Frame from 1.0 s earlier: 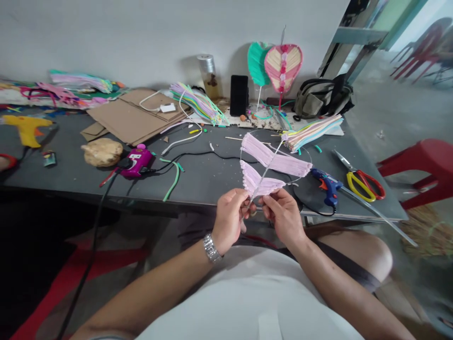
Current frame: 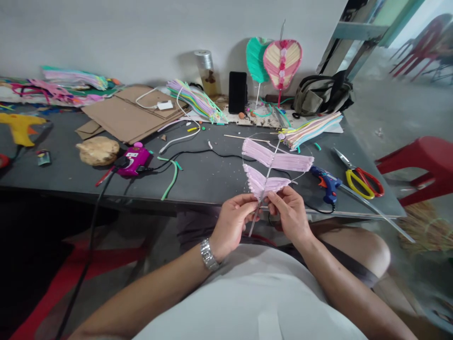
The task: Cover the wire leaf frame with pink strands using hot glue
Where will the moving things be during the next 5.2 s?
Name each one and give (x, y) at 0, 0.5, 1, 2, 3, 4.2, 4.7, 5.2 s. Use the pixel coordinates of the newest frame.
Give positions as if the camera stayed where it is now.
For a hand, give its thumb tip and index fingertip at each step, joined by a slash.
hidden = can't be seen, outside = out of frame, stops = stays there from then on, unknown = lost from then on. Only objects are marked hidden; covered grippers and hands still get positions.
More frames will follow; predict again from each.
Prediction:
wire leaf frame with pink strands: (271, 165) (269, 165) (269, 166) (264, 164) (277, 170) (274, 169) (280, 174) (272, 173)
right hand: (269, 190)/(271, 198) (267, 190)/(272, 197) (267, 191)/(272, 198) (264, 196)/(266, 200) (264, 203)/(267, 202) (261, 202)/(266, 206) (264, 206)/(268, 213) (263, 210)/(263, 210)

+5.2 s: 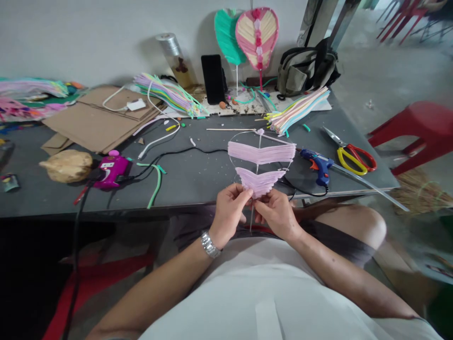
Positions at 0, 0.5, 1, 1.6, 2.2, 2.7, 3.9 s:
wire leaf frame with pink strands: (258, 163) (251, 165) (249, 163) (240, 158) (249, 154) (271, 164) (269, 164)
left hand: (254, 189)/(247, 199) (250, 191)/(244, 203) (244, 193)/(242, 202) (251, 197)/(250, 197) (256, 197)/(257, 197) (261, 196)/(256, 198) (258, 196)/(252, 202)
right hand: (253, 203)/(254, 203) (252, 205)/(254, 203) (252, 200)/(259, 202) (251, 196)/(257, 198) (250, 206)/(255, 206) (258, 202)/(258, 207) (267, 190)/(274, 201)

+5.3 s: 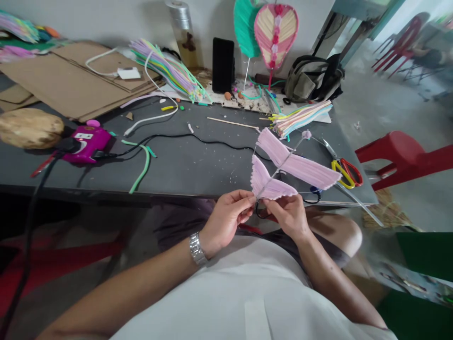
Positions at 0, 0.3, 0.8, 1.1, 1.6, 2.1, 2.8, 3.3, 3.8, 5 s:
wire leaf frame with pink strands: (280, 169) (280, 168) (283, 171) (281, 170) (283, 172) (280, 169) (282, 170) (279, 163) (279, 162) (273, 157)
left hand: (261, 200)/(252, 204) (261, 199)/(253, 205) (262, 200)/(254, 205) (262, 200)/(256, 204) (261, 200)/(256, 207) (263, 198)/(257, 203) (264, 199)/(256, 203) (264, 200)/(256, 204) (263, 200)/(256, 203) (271, 195)/(258, 200)
right hand: (262, 199)/(265, 208) (262, 200)/(263, 201) (263, 202)/(270, 205) (265, 199)/(267, 201) (266, 202)/(271, 210) (267, 200)/(268, 206) (268, 198)/(271, 208) (270, 198)/(275, 203) (273, 197)/(278, 201) (271, 191)/(277, 197)

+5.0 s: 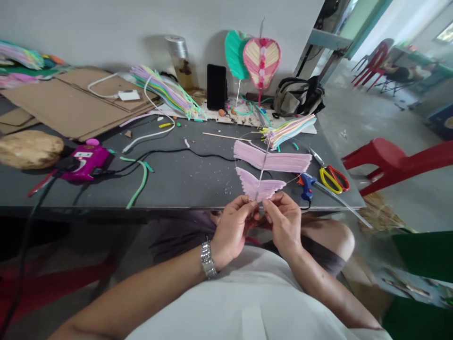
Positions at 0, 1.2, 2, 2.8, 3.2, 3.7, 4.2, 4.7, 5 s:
wire leaf frame with pink strands: (263, 168) (238, 152) (242, 156) (243, 163) (234, 167) (221, 164) (218, 165) (221, 168) (223, 166)
blue hot glue gun: (307, 184) (307, 184) (307, 184) (307, 184) (307, 184) (306, 181) (322, 183) (300, 205) (291, 208)
left hand: (263, 203)/(252, 208) (242, 198)/(241, 194) (248, 199)/(245, 197) (241, 196)/(240, 198) (244, 198)/(241, 202) (240, 192)/(238, 196) (239, 192)/(236, 195) (239, 192)/(236, 194) (236, 193)/(229, 195)
right hand: (263, 199)/(269, 205) (251, 214)/(254, 225) (259, 215)/(258, 225) (247, 216)/(247, 217) (247, 220)/(245, 221) (309, 188)/(318, 189) (317, 189)/(316, 193) (287, 222)/(285, 222) (282, 220)/(277, 226)

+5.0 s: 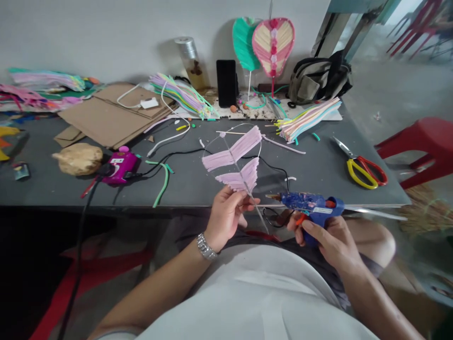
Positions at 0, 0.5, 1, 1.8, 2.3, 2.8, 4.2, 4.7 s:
wire leaf frame with pink strands: (236, 164) (243, 165) (254, 169) (246, 165) (242, 166) (243, 168) stops
blue hot glue gun: (313, 208) (305, 200) (302, 198) (314, 219) (304, 232) (298, 233) (296, 236) (300, 235)
left hand: (250, 192)/(243, 194) (251, 194)/(252, 189) (265, 200)/(261, 197) (255, 196)/(258, 190) (256, 201)/(257, 193) (257, 203)/(257, 199) (260, 202)/(260, 196) (262, 202)/(259, 202)
right hand: (303, 221)/(296, 227) (298, 213)/(287, 211) (291, 209)/(274, 207) (301, 229)/(299, 232) (297, 239)/(300, 246) (293, 240)/(300, 245) (299, 241)/(302, 248) (298, 240)/(304, 245)

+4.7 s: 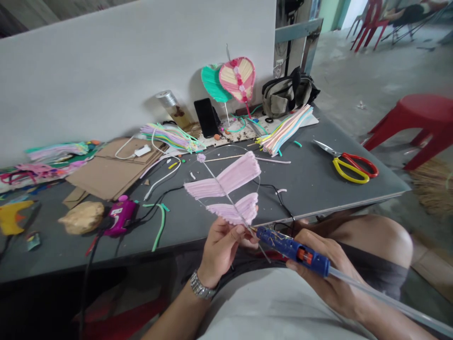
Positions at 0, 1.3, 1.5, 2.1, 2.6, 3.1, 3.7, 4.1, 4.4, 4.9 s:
wire leaf frame with pink strands: (226, 194) (238, 191) (234, 190) (232, 192) (230, 192) (231, 191) (232, 192) (232, 192) (231, 190) (222, 188)
blue hot glue gun: (294, 251) (291, 250) (296, 248) (295, 247) (296, 250) (293, 250) (294, 246) (295, 245) (319, 218) (337, 187)
left hand: (246, 227)/(246, 226) (250, 221)/(248, 225) (247, 221)/(248, 223) (250, 225)/(247, 226) (250, 225)/(248, 223) (251, 225)/(249, 225) (251, 226)/(248, 226) (250, 225)/(248, 223) (248, 222)/(249, 216) (241, 222)/(240, 220)
right hand: (291, 258)/(299, 263) (296, 254)/(296, 258) (294, 254)/(297, 257) (291, 257)/(305, 263) (293, 257)/(302, 261) (293, 256)/(305, 263) (292, 256)/(304, 264) (293, 256)/(305, 264) (310, 236)/(305, 237) (325, 191)/(331, 196)

